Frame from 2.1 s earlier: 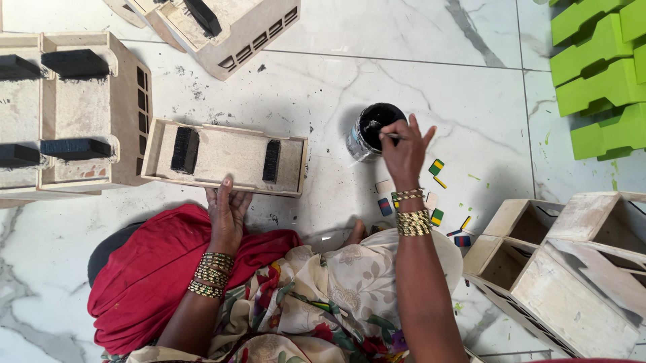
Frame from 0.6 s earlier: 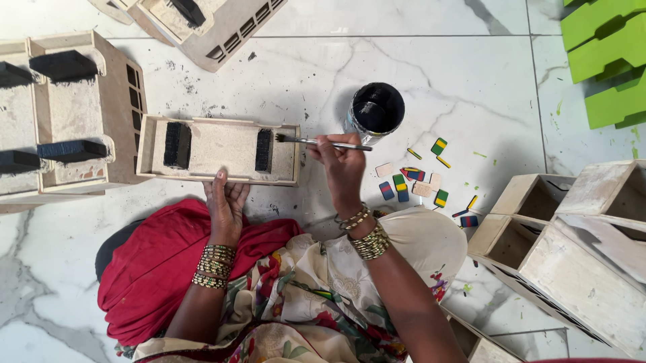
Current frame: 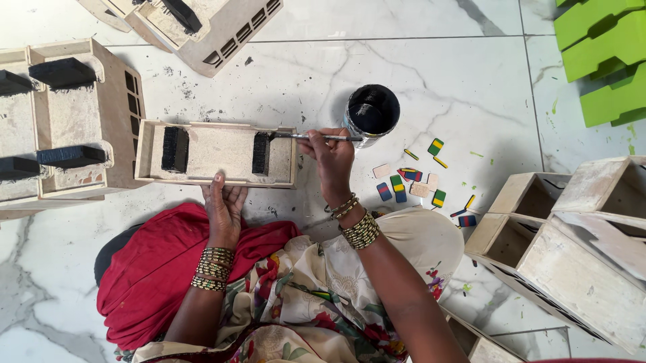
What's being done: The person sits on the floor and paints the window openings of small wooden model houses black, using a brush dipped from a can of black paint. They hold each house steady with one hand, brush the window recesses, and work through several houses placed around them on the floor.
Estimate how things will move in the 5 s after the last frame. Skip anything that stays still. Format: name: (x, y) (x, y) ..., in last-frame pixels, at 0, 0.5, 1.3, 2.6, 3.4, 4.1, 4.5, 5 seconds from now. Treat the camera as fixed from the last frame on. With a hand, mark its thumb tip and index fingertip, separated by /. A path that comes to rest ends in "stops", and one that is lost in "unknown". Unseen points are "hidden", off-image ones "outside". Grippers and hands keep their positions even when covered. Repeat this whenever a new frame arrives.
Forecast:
thin paintbrush: (317, 137) (311, 168) (316, 142) (312, 157) (308, 161) (318, 161) (317, 165) (303, 185)
right hand: (314, 133)/(320, 133) (306, 163)/(313, 161) (312, 138)/(319, 137) (304, 153)/(310, 152) (302, 157)/(308, 157) (316, 159)/(323, 157) (312, 163)/(320, 161) (293, 184)/(300, 183)

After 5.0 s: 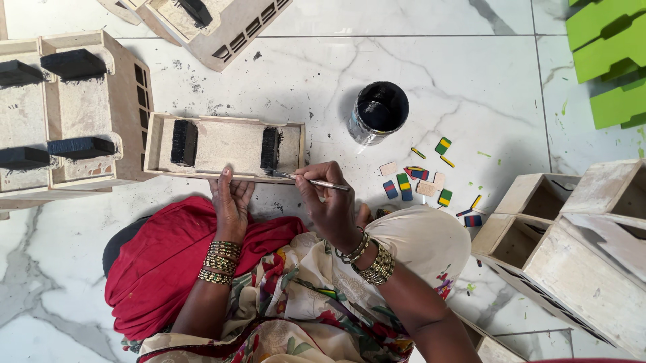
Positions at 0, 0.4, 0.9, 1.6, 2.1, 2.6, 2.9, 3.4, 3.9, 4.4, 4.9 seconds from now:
thin paintbrush: (311, 180) (318, 142) (315, 173) (410, 106) (403, 110) (387, 116) (381, 114) (380, 111) (380, 109) stops
left hand: (227, 172)/(217, 167) (227, 171)/(216, 166) (227, 172)/(215, 170) (226, 173)/(212, 170) (230, 178)/(212, 176) (233, 178)/(217, 169) (236, 177)/(219, 169) (243, 176)/(237, 175) (240, 175)/(236, 173) (238, 167)/(234, 169) (237, 165)/(234, 168)
right hand: (301, 180)/(308, 179) (308, 141)/(316, 139) (305, 174)/(313, 171) (406, 104)/(415, 102) (407, 105)/(407, 104) (389, 113)/(384, 112) (382, 111)/(378, 111) (381, 110)/(377, 107) (381, 108)/(373, 106) (381, 110)/(371, 111) (379, 125)/(369, 119)

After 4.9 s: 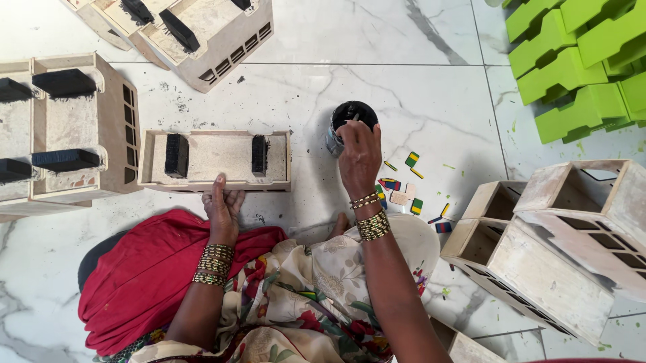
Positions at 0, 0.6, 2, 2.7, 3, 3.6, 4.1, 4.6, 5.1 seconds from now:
thin paintbrush: (352, 120) (354, 121) (367, 126) (369, 128) (375, 128) (379, 125) (380, 124) (386, 122) (394, 123)
right hand: (351, 137)/(343, 132) (358, 138)/(348, 130) (375, 125)/(373, 124) (372, 129)/(373, 127) (384, 126)/(385, 125) (389, 125)/(391, 124) (393, 125)/(395, 122) (398, 124)/(402, 122) (403, 124)/(407, 122)

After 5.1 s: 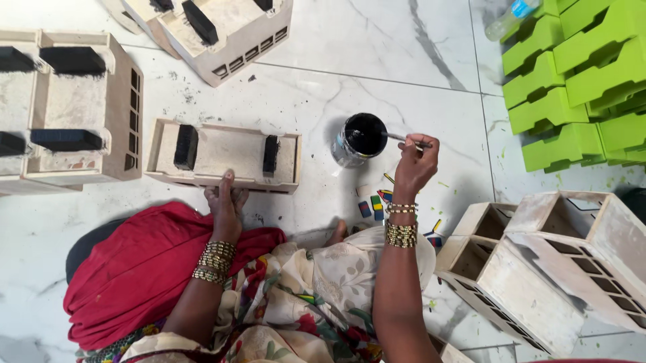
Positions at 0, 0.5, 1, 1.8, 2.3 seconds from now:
right hand: (408, 140)/(412, 138) (421, 142)/(428, 141) (394, 141)/(398, 140) (417, 150)/(420, 151) (402, 149)/(406, 147)

